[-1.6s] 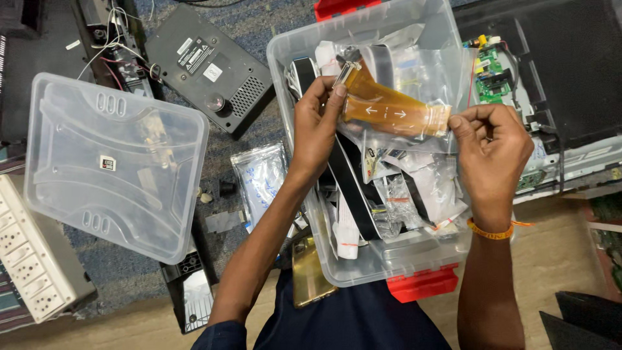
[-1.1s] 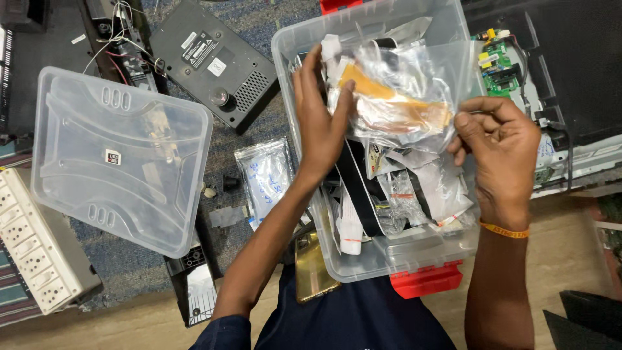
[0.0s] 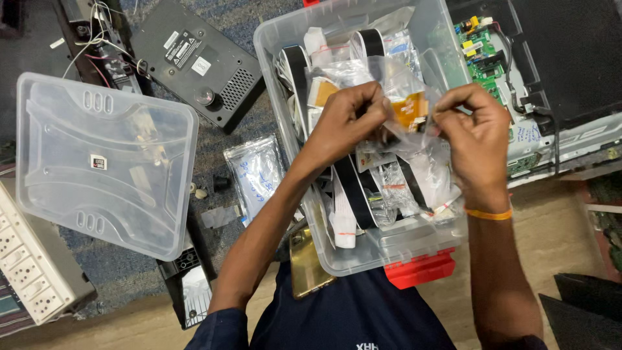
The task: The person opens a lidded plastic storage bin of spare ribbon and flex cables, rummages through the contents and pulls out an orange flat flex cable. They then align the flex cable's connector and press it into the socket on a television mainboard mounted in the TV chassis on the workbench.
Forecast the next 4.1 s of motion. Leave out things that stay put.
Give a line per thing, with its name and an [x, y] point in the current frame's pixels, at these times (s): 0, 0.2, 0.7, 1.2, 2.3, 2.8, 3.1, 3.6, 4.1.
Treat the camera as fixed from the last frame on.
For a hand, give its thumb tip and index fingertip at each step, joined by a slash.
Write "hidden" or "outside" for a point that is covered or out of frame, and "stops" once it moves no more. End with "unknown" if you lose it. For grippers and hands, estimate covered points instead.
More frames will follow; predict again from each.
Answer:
clear zip bag of orange flex cables: [377, 102] [377, 100] [372, 105] [361, 104] [370, 107] [370, 109] [371, 108] [369, 108] [366, 89]
orange flat flex cable: hidden hidden [410, 106] [474, 89] [462, 135] [462, 137] [450, 129] [445, 120] [430, 120]
left hand: [388, 104]/[380, 120] [386, 107]/[375, 120] [390, 125]/[371, 128] [376, 106]/[370, 119] [368, 104]/[360, 120] [367, 104]/[358, 121] [367, 103]/[360, 121] [366, 103]/[360, 120] [354, 85]/[357, 100]
right hand: [434, 109]/[435, 103] [432, 106]/[427, 93] [411, 109]/[424, 100] [548, 88]/[534, 98] [479, 89]/[478, 80] [477, 91]/[476, 80] [482, 88]/[475, 76] [475, 92]/[502, 63] [418, 120]/[423, 96]

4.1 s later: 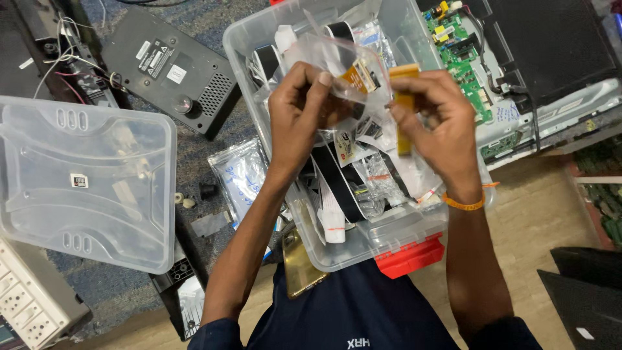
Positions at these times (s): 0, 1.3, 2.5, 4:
clear zip bag of orange flex cables: [338, 83] [384, 111] [382, 110] [383, 122]
orange flat flex cable: [403, 107] [454, 91] [446, 94] [404, 76]
left hand: [326, 79]/[331, 94] [353, 81]/[349, 78] [351, 82]/[354, 68] [377, 95]/[384, 80]
right hand: [392, 108]/[395, 84] [447, 79]/[456, 78] [436, 87]/[447, 73] [390, 98]/[402, 89]

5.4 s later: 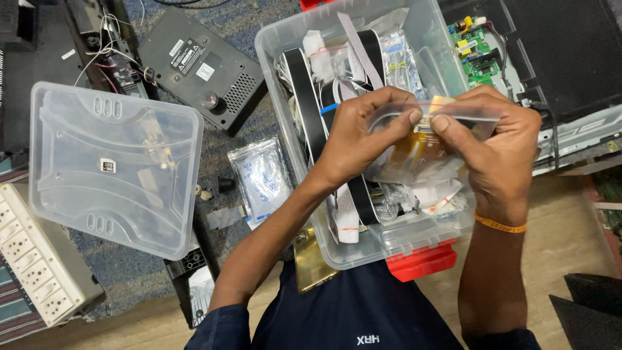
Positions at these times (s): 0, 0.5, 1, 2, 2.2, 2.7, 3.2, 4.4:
clear zip bag of orange flex cables: [421, 144] [415, 145] [395, 176] stops
orange flat flex cable: [440, 102] [420, 104] [505, 78] [553, 79] [560, 77] [560, 73] [561, 67] [525, 194]
translucent plastic bin lid: [115, 168] [115, 168] [115, 168] [115, 168] [115, 168] [96, 170] [318, 110] [376, 125]
clear storage bin with red latches: [375, 128] [375, 128] [375, 128] [375, 128] [375, 128] [375, 128] [375, 128] [379, 143]
left hand: [415, 117]/[420, 111] [414, 119]/[418, 108] [360, 100]/[340, 63] [384, 125]/[381, 66] [329, 98]/[308, 53] [177, 169]/[157, 145] [393, 244]/[403, 214] [304, 156]/[284, 134]
right hand: [437, 120]/[442, 114] [424, 119]/[425, 109] [486, 68]/[489, 59] [555, 92]/[548, 86] [559, 105]/[551, 97] [557, 126]/[539, 129] [569, 86]/[555, 78] [535, 166]/[524, 159]

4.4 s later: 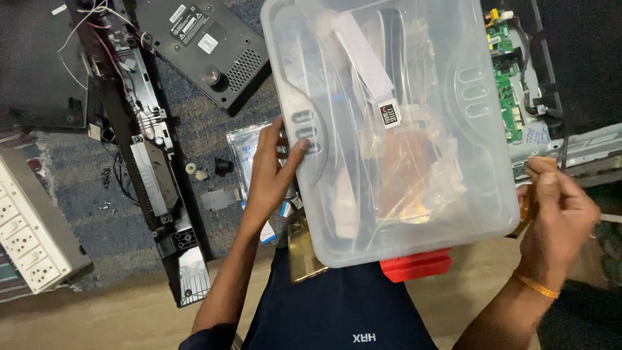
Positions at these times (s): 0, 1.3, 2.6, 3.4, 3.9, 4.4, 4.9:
orange flat flex cable: [530, 199] [338, 58] [460, 202] [495, 180] [480, 190] [479, 183] [484, 179]
translucent plastic bin lid: [391, 117] [212, 31] [234, 23] [234, 23] hidden hidden hidden
clear storage bin with red latches: [391, 136] [232, 55] [219, 48] [219, 48] [219, 48] [219, 48] hidden
gold-backed smartphone: [305, 253] [305, 253] [244, 190] stops
left hand: [310, 142]/[290, 117] [110, 30]/[85, 10] [241, 181]/[224, 169] [479, 202]/[468, 190] [473, 168]/[457, 143] [471, 158]/[468, 162] [473, 153]/[470, 159]
right hand: [544, 172]/[534, 164] [323, 8]/outside [468, 183]/[500, 165] [501, 169]/[491, 162] [488, 175]/[482, 163] [486, 149]/[480, 155] [484, 144]/[478, 153]

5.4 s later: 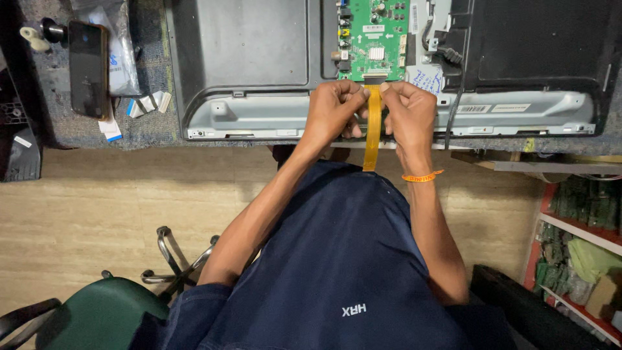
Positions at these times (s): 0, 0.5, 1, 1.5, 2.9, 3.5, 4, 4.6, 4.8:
orange flat flex cable: [373, 126] [373, 127] [373, 125] [377, 123] [378, 121] [382, 119] [393, 103] [392, 107] [384, 112]
left hand: [366, 90]/[368, 100] [367, 90]/[370, 99] [367, 92]/[369, 102] [368, 90]/[371, 100] [374, 86]/[378, 92] [381, 135]/[382, 135] [392, 119]/[387, 86] [381, 111]/[377, 90] [371, 118]/[373, 91]
right hand: [383, 84]/[376, 93] [384, 84]/[378, 93] [385, 87]/[380, 95] [386, 86]/[381, 94] [382, 98]/[386, 72] [380, 155]/[380, 139] [415, 111]/[415, 102] [416, 112]/[415, 107] [409, 119]/[410, 116]

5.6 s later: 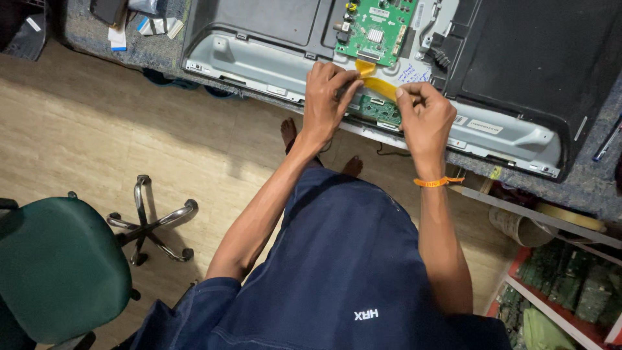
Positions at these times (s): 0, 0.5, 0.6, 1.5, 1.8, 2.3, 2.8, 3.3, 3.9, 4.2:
orange flat flex cable: [375, 85] [375, 88] [376, 89] [361, 92] [355, 99] [357, 91] [357, 93] [352, 99] [354, 92] [369, 93]
left hand: [365, 77]/[361, 67] [353, 92]/[365, 67] [358, 91]/[364, 69] [355, 86]/[356, 82] [351, 83]/[352, 72] [351, 84]/[353, 68] [348, 80]/[348, 67] [352, 98]/[353, 86] [342, 93]/[347, 87] [347, 85]/[345, 69]
right hand: [400, 88]/[401, 89] [395, 95]/[400, 85] [394, 95]/[400, 85] [356, 100]/[365, 81] [355, 95]/[366, 74] [352, 97]/[364, 73] [356, 91]/[371, 63] [354, 104]/[358, 86] [347, 107]/[351, 93] [371, 88]/[365, 88]

